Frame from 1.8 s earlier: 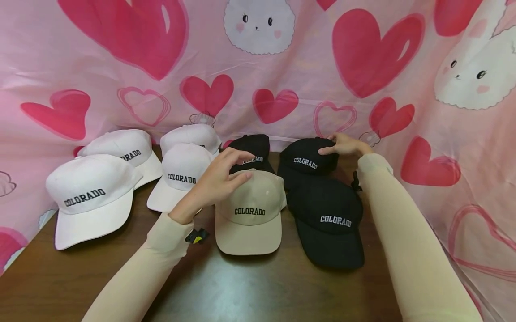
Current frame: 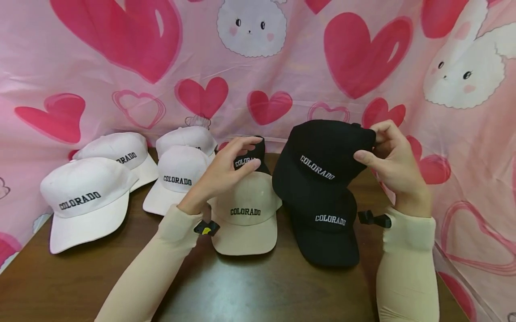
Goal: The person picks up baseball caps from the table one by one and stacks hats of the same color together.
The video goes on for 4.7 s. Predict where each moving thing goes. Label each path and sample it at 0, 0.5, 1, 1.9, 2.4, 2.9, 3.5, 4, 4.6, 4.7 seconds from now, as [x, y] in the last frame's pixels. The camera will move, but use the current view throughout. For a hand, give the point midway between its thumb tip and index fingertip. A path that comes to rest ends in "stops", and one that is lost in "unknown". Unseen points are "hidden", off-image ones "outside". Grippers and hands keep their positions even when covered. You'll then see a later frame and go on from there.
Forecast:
black COLORADO baseball cap: [320, 165] [311, 191] [316, 201] [332, 207] [334, 210] [334, 215] [334, 218] stops
left hand: [259, 152] [291, 143] [301, 166] [319, 169] [320, 176] [319, 182] [317, 185] [312, 187] [316, 190] [316, 190]
right hand: [364, 146] [348, 167] [351, 172] [365, 172] [359, 177] [356, 184] [355, 187] [356, 192] stops

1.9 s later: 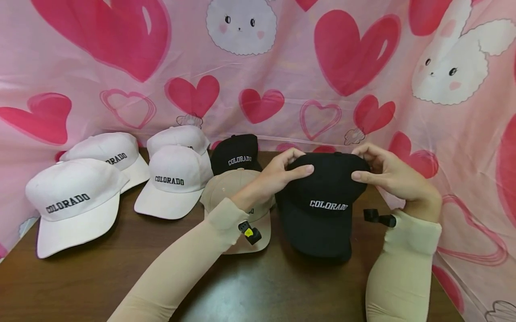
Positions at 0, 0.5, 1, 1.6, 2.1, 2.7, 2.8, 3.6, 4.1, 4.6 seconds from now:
black COLORADO baseball cap: [322, 203] [325, 206] [325, 212] [325, 215] [323, 216] stops
left hand: [311, 166] [311, 173] [311, 179] [309, 182] [305, 184] [308, 187] [308, 187] [307, 187] [306, 186] [287, 165]
right hand: [355, 168] [350, 174] [348, 181] [346, 183] [347, 189] [345, 189] [344, 189] [343, 189] [344, 182] [346, 171]

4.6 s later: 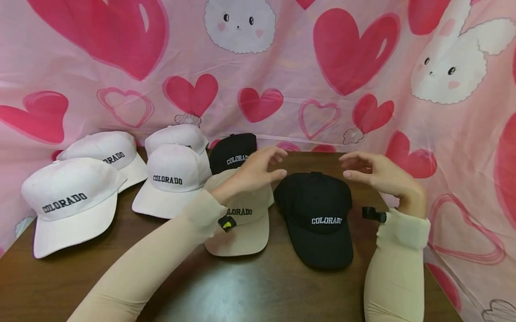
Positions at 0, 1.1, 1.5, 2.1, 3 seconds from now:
black COLORADO baseball cap: [233, 152] [233, 152] [237, 154] [238, 154] [248, 130]
left hand: [286, 164] [224, 135] [225, 140] [229, 142] [241, 105]
right hand: [345, 170] [310, 156] [303, 162] [301, 162] [311, 155]

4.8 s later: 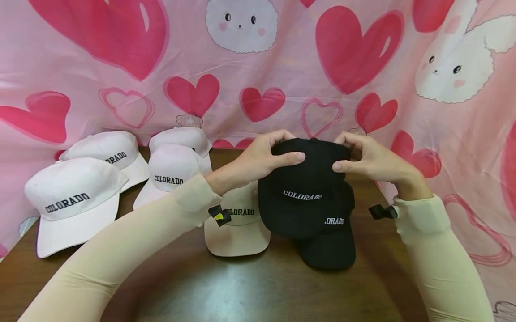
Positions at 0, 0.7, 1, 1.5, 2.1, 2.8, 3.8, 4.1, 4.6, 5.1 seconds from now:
black COLORADO baseball cap: [302, 188] [328, 208] [337, 212] [339, 218] [331, 223] [326, 225] [320, 222] stops
left hand: [303, 154] [315, 170] [323, 174] [325, 183] [318, 190] [312, 191] [311, 193] [305, 192] [247, 165] [188, 148]
right hand: [337, 163] [356, 171] [362, 175] [361, 185] [351, 191] [351, 195] [352, 187] [337, 177] [323, 173] [292, 165]

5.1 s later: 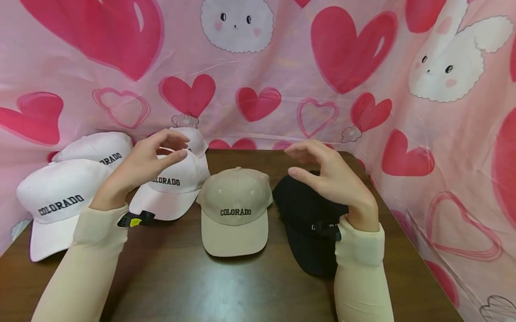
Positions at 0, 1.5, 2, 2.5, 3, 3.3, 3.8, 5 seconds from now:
white COLORADO baseball cap: [169, 183] [168, 181] [168, 182] [167, 186] [162, 190] [159, 192] [155, 195] [148, 205]
left hand: [185, 148] [152, 148] [151, 151] [149, 154] [142, 160] [140, 158] [131, 160] [127, 167]
right hand: [289, 164] [224, 167] [224, 168] [224, 168] [221, 169] [211, 169] [179, 172] [172, 177]

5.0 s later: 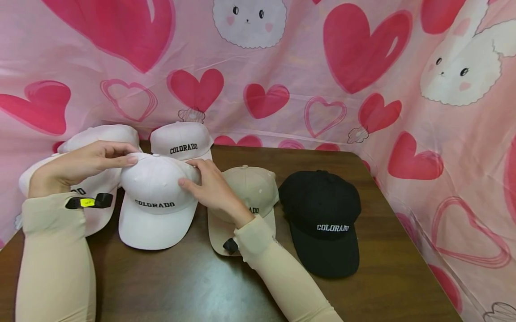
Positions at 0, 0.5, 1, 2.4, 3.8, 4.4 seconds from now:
left hand: [134, 161] [140, 166] [138, 168] [140, 173] [60, 145] [58, 157]
right hand: [180, 172] [185, 171] [184, 170] [179, 183] [173, 167] [169, 170]

